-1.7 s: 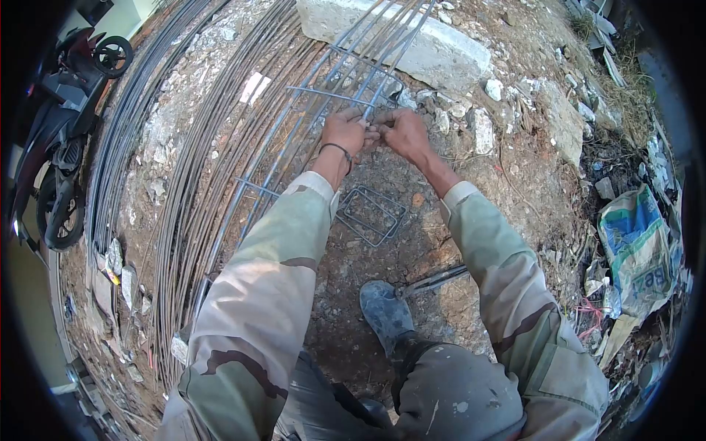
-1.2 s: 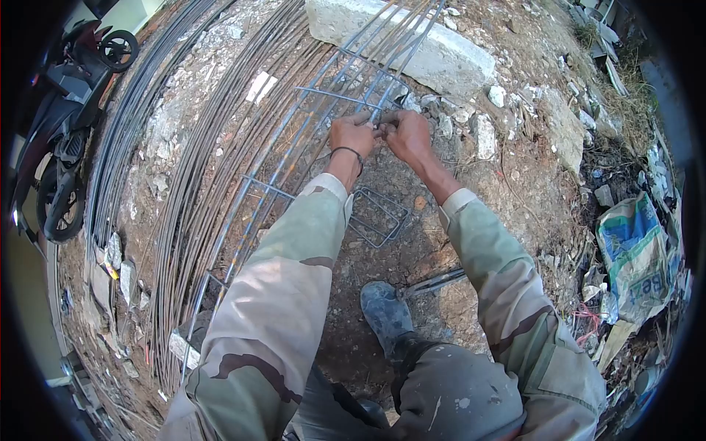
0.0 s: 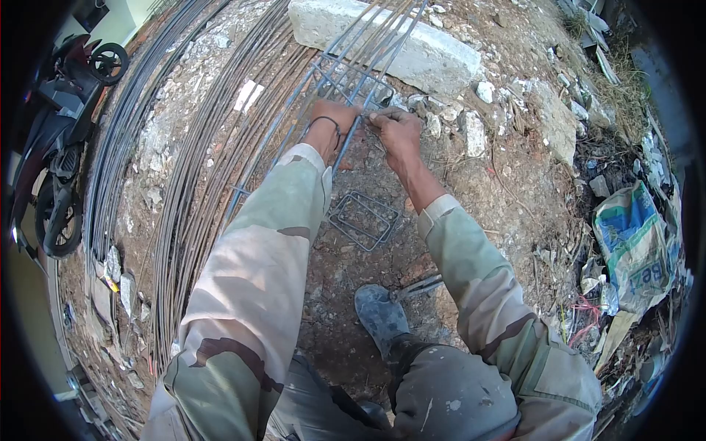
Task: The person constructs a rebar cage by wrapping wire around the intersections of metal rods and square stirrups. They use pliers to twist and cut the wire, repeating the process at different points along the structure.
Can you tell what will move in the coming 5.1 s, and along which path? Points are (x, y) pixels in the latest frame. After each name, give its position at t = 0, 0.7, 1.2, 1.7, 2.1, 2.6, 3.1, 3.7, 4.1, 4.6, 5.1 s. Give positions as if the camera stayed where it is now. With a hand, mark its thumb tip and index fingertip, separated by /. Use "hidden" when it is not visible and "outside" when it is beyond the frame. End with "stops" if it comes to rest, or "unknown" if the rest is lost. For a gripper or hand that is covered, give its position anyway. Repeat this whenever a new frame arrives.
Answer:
long steel tying pliers: (417, 288) (417, 288) (417, 288) (417, 288) (417, 288) (417, 288) (417, 288) (420, 285) (421, 288) (403, 136) (480, 158)
left hand: (357, 107)/(351, 116) (356, 110)/(356, 118) (360, 112)/(353, 117) (359, 112)/(364, 116) stops
right hand: (373, 117)/(372, 116) (367, 98)/(364, 95) (354, 100)/(355, 105) (381, 115)/(380, 115) (380, 130)/(376, 125) (374, 115)/(379, 111) (379, 116)/(376, 121) (452, 274)/(450, 266) (453, 290)/(456, 285) (438, 157)/(432, 151) (469, 220)/(464, 206)

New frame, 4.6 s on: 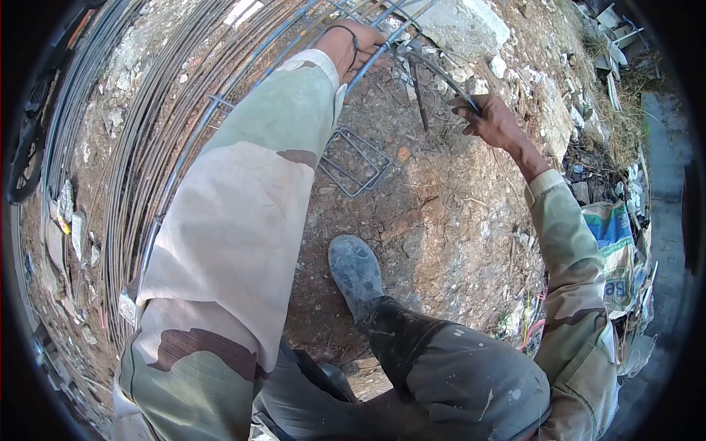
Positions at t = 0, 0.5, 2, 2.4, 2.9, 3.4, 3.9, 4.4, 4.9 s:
long steel tying pliers: (432, 75) (555, 120) (439, 85) (431, 87) (428, 85) (433, 78) (431, 76) (432, 31) (421, 105)
right hand: (456, 110)/(448, 103) (498, 182)/(497, 165) (465, 123)/(466, 115) (452, 127)/(453, 99) (442, 125)/(451, 93) (463, 109)/(462, 81) (464, 100)/(472, 89) (474, 39)/(488, 29) (422, 119)/(424, 142)

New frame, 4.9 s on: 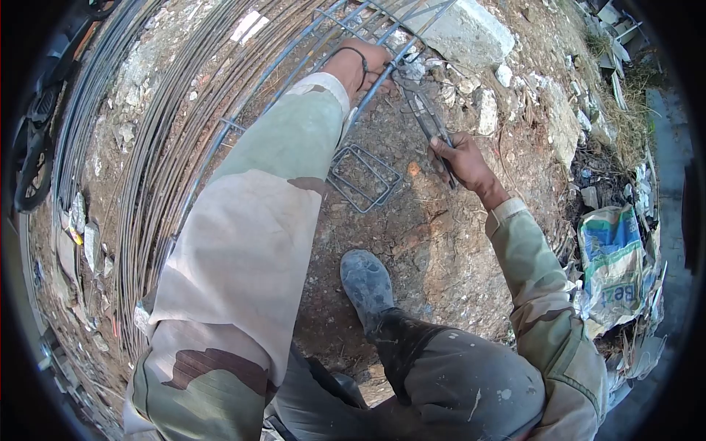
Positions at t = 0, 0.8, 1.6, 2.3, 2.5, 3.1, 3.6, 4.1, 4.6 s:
long steel tying pliers: (428, 125) (449, 109) (444, 95) (425, 114) (445, 94) (446, 100) (432, 105) (420, 122) (435, 119)
thin tie wire: (394, 69) (397, 66) (396, 67) (392, 68) (393, 65) (395, 66) (401, 80) (405, 92) (396, 70)
left hand: (389, 53)/(385, 61) (380, 64)/(389, 54) (382, 60)/(388, 52) (387, 64)/(387, 59) (383, 60)/(386, 56) (382, 61)/(385, 59) (381, 61)/(386, 58) (375, 61)/(386, 59) (382, 63)/(389, 61)
right hand: (430, 138)/(433, 160) (459, 128)/(470, 142) (478, 129)/(483, 108) (448, 133)/(451, 162) (468, 125)/(487, 141) (471, 141)/(474, 125) (452, 125)/(458, 155) (436, 137)/(428, 166) (460, 131)/(460, 169)

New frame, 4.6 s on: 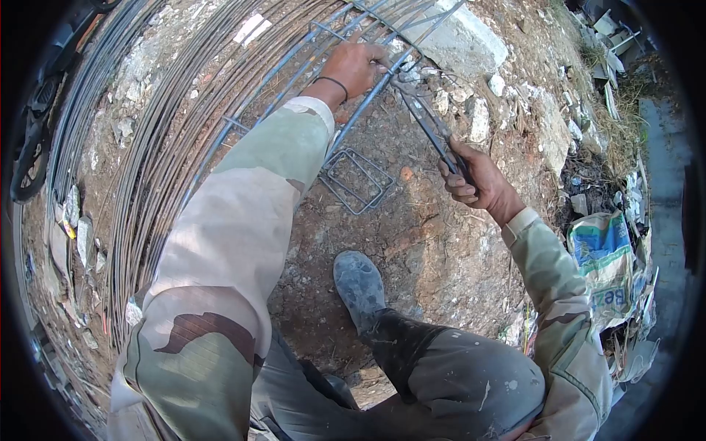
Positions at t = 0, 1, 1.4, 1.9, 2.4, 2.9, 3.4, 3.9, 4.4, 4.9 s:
long steel tying pliers: (429, 125) (437, 110) (435, 105) (393, 195) (373, 215) (411, 234) (325, 346) (325, 346) (325, 346) hidden
thin tie wire: (394, 77) (392, 75) (393, 74) (379, 136) (333, 189) (296, 271) (229, 324) (124, 346) (142, 345) (134, 392)
left hand: (381, 70)/(387, 68) (376, 67)/(383, 66) (375, 63)/(385, 63) (382, 52)/(389, 44) (357, 229)/(338, 207) (254, 270)/(271, 244) (229, 317)/(238, 310) (143, 375)/(133, 342) (166, 374)/(161, 351) (149, 418)/(138, 389)
right hand: (452, 136)/(452, 171) (452, 143)/(463, 142) (461, 136)/(469, 128) (396, 215)/(400, 237) (384, 246)/(391, 241) (398, 248)/(398, 217) (225, 319)/(192, 320) (113, 336)/(104, 327) (134, 336)/(132, 333) (111, 370)/(109, 367)

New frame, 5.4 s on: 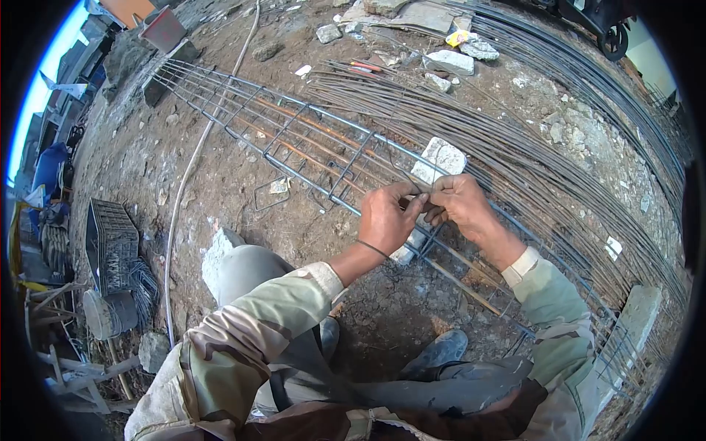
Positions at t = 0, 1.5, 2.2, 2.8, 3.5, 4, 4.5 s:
thin tie wire: (421, 190) (444, 175) (458, 181) (458, 179) (458, 179) (456, 178) (462, 174)
left hand: (419, 197)/(415, 193) (412, 188)/(409, 189) (452, 191)/(450, 189) (441, 187)/(436, 187) (455, 187)/(450, 187) (452, 188)/(449, 186) (459, 174)/(456, 170)
right hand: (427, 194)/(426, 196) (466, 193)/(464, 180) (476, 176)/(474, 182) (472, 188)/(472, 195) (473, 174)/(479, 165) (466, 176)/(475, 152) (483, 163)/(486, 165)

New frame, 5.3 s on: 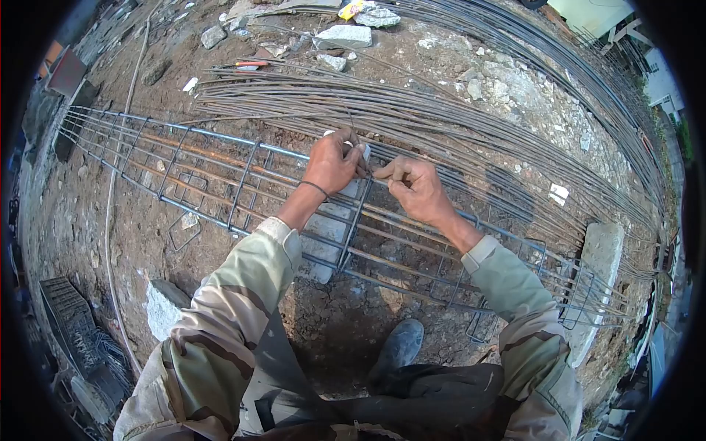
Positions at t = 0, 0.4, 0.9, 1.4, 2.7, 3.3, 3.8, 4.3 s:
left hand: (363, 147)/(359, 149) (368, 183)/(359, 141) (363, 176)/(358, 143) (365, 174)/(356, 157) (360, 177)/(355, 165) (360, 161)/(352, 153) (361, 168)/(358, 152) (365, 192)/(356, 168)
right hand: (390, 182)/(399, 186) (389, 168)/(394, 172) (393, 184)/(397, 186) (375, 206)/(382, 202) (373, 179)/(374, 181) (373, 176)/(374, 170) stops

